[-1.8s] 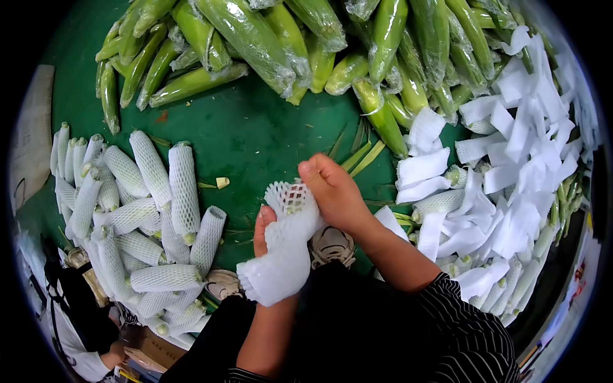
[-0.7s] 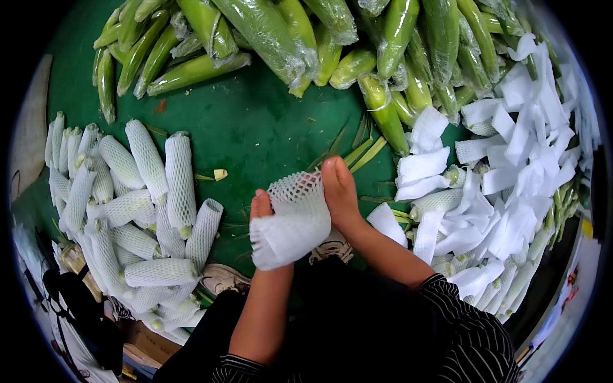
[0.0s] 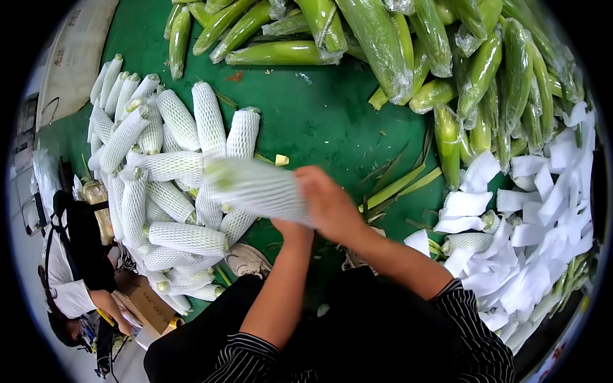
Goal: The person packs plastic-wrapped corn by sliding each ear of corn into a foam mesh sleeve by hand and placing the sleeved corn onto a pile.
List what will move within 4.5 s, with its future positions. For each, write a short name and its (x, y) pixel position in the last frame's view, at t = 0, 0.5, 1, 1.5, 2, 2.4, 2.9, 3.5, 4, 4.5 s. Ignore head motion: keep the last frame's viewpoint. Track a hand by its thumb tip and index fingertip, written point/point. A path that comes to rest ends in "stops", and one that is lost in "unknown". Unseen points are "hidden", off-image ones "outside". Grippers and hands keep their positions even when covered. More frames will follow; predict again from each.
plastic-wrapped ear of corn: (257, 190) (199, 207) stops
white foam mesh sleeve: (261, 191) (199, 207) stops
plastic-wrapped ear of corn: (375, 46) (375, 46) (375, 46) (434, 171) (358, 165) (318, 195) (295, 214) (341, 202) (311, 187) (354, 209)
white foam mesh sleeve: (466, 204) (466, 204) (473, 206) (435, 227) (391, 207) (383, 278) (337, 180) (355, 208) (309, 187) (355, 206)
left hand: (292, 193)/(295, 181) (281, 173)/(279, 171) (394, 87)/(411, 88) (442, 175)/(444, 156) (378, 157)/(367, 164) (387, 201)/(393, 181) (312, 202)/(317, 177) (323, 180)/(334, 180) (292, 175)/(303, 172) (326, 174)/(327, 185)
right hand: (304, 185)/(299, 181) (376, 189)/(379, 175) (450, 221)/(457, 212) (446, 164)/(441, 166) (388, 202)/(404, 200) (433, 207)/(433, 190) (360, 156)/(346, 148) (380, 162)/(371, 161) (341, 158)/(335, 157) (366, 169)/(359, 168)

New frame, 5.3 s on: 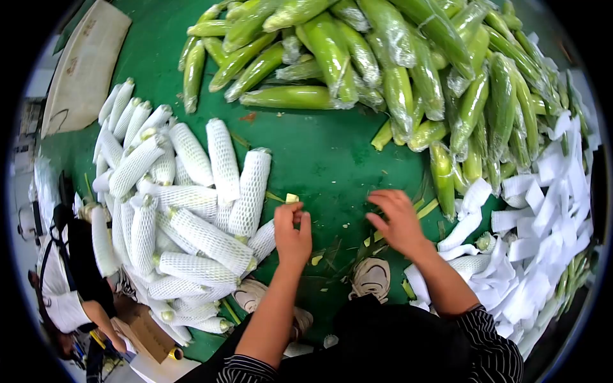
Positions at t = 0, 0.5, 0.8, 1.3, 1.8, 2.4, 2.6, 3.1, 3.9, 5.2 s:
plastic-wrapped ear of corn: (292, 97) (295, 104) (338, 117) (387, 211) (364, 230) (395, 238) (371, 236) (349, 252) (379, 223) hidden
white foam mesh sleeve: (476, 194) (476, 194) (475, 189) (419, 220) (385, 277) (425, 227) (386, 233) (351, 258) (373, 228) hidden
plastic-wrapped ear of corn: (404, 14) (404, 14) (404, 14) (404, 14) (404, 14) (404, 14) (404, 14) (404, 14) (404, 14) (396, 184)
left hand: (304, 213)/(298, 204) (257, 118)/(260, 91) (305, 130)/(306, 112) (416, 205)/(409, 181) (393, 222)/(384, 224) (388, 269)/(399, 248) (354, 252)/(367, 225) (323, 226)/(332, 225) (354, 253)/(347, 218) (380, 192)/(384, 171)
right hand: (369, 221)/(369, 202) (432, 242)/(438, 224) (468, 201)/(476, 201) (416, 228)/(429, 189) (395, 248)/(414, 229) (424, 217)/(403, 203) (404, 214)/(390, 201) (368, 219)/(360, 216) (368, 198)/(353, 210) (465, 224)/(481, 219)

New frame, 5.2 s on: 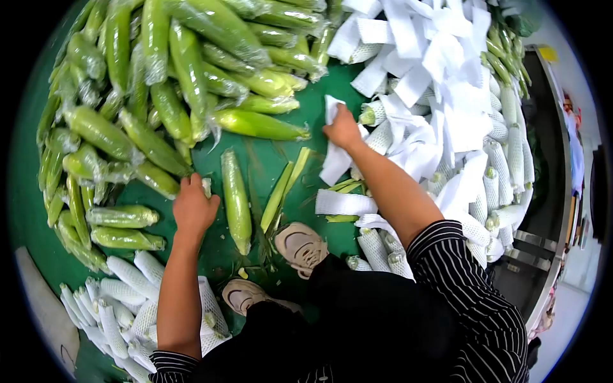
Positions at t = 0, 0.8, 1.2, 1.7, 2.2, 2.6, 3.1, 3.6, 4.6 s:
plastic-wrapped ear of corn: (204, 187) (139, 295) (126, 302) (115, 300) (176, 289) (158, 372) hidden hidden hidden
white foam mesh sleeve: (335, 144) (154, 317) (145, 339) (101, 284) (171, 283) (158, 372) hidden hidden hidden
plastic-wrapped ear of corn: (236, 201) (236, 201) (236, 201) (236, 201) (236, 201) (236, 201) (236, 201) (212, 225) (201, 246)
bunch of white foam sleeves: hidden hidden hidden hidden hidden hidden (413, 144) (413, 144) (383, 146)
left hand: (210, 197)/(197, 182) (148, 276)/(146, 276) (140, 279)/(132, 276) (143, 300)/(137, 280) (181, 276)/(182, 261) (162, 296)/(164, 287) (227, 189)/(208, 175) (207, 194)/(200, 188) (176, 227)/(171, 227)
right hand: (324, 125)/(338, 104) (162, 284)/(144, 267) (158, 298)/(136, 304) (124, 257)/(120, 251) (169, 245)/(168, 247) (151, 340)/(145, 332) (309, 137)/(312, 127) (343, 178)/(333, 167) (377, 147)/(381, 118)

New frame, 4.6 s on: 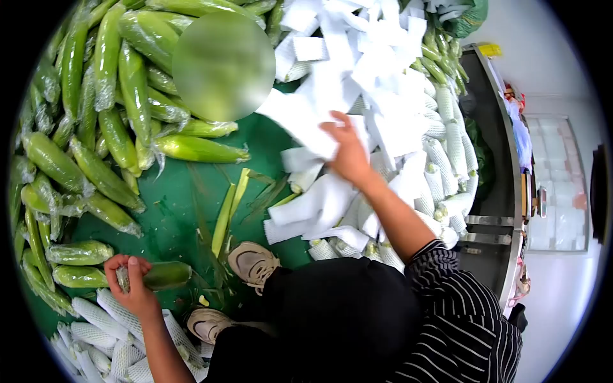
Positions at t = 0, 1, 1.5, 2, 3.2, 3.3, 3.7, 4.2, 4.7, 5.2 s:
plastic-wrapped ear of corn: (158, 276) (160, 281) (164, 281) (164, 281) (163, 283) (163, 283) (162, 280) (162, 294) (133, 278) (115, 331)
white foam mesh sleeve: hidden hidden hidden hidden hidden hidden hidden hidden (232, 193) (148, 371)
bunch of white foam sleeves: (321, 158) (247, 209) (247, 209) (247, 209) (247, 209) (247, 209) (254, 213) (172, 195) (114, 210) (114, 210)
left hand: (132, 258)/(127, 258) (134, 267)/(130, 269) (135, 271)/(131, 271) (130, 270)/(127, 271) (123, 276)/(122, 277) (124, 276)/(123, 278) (121, 269)/(120, 271) (143, 297)/(144, 296) (118, 311)/(115, 298) (107, 317)/(101, 306)
right hand: (315, 160)/(316, 131) (342, 132)/(354, 116) (329, 173)/(329, 145) (360, 212)/(352, 192) (343, 217)/(339, 189) (343, 218)/(338, 192) (321, 258)/(311, 234) (198, 218)/(198, 203) (264, 222)/(227, 199) (110, 330)/(89, 320)

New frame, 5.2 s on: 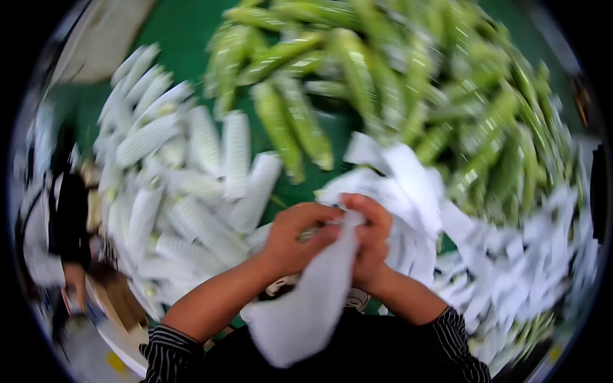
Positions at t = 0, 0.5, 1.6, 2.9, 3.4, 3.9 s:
plastic-wrapped ear of corn: (308, 233) (231, 235) (288, 212) hidden hidden hidden
white foam mesh sleeve: (306, 297) (295, 249) (289, 214) hidden hidden hidden
plastic-wrapped ear of corn: (278, 129) (278, 129) (278, 129) (328, 211) (313, 207) hidden
white foam mesh sleeve: hidden hidden hidden (327, 262) (330, 255) (445, 243)
left hand: (338, 231)/(336, 214) (276, 242)/(272, 224) (244, 201)/(259, 197) (352, 211)/(354, 180) (336, 202)/(333, 206) (344, 244)/(345, 234)
right hand: (326, 238)/(343, 220) (324, 241)/(323, 197) (290, 182)/(281, 181) (338, 224)/(344, 181) (348, 231)/(362, 233) (396, 224)/(384, 212)

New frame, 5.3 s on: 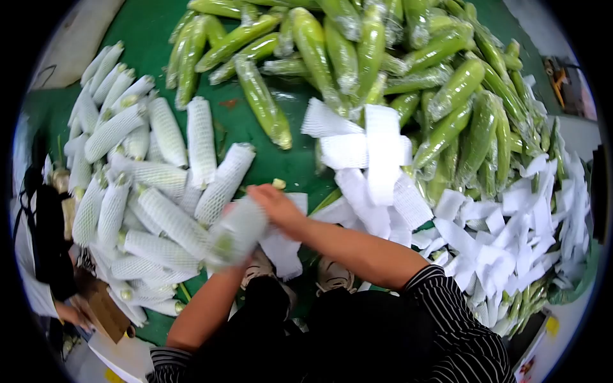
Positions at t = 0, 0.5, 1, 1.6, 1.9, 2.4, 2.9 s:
plastic-wrapped ear of corn: (262, 101) (266, 106) (302, 155) (284, 195) (275, 213) (262, 224) (120, 268)
white foam mesh sleeve: (328, 120) (331, 135) (327, 185) (343, 279) (324, 184) (265, 221) (119, 268)
left hand: (235, 212)/(243, 207) (249, 78)/(229, 81) (316, 147)/(301, 139) (295, 203)/(287, 190) (280, 233)/(279, 206) (237, 221)/(251, 210) (266, 237)/(262, 226)
right hand: (250, 191)/(244, 193) (350, 164)/(344, 140) (336, 145)/(327, 142) (317, 225)/(322, 207) (305, 186)/(288, 180) (274, 193)/(265, 194) (233, 211)/(223, 189)

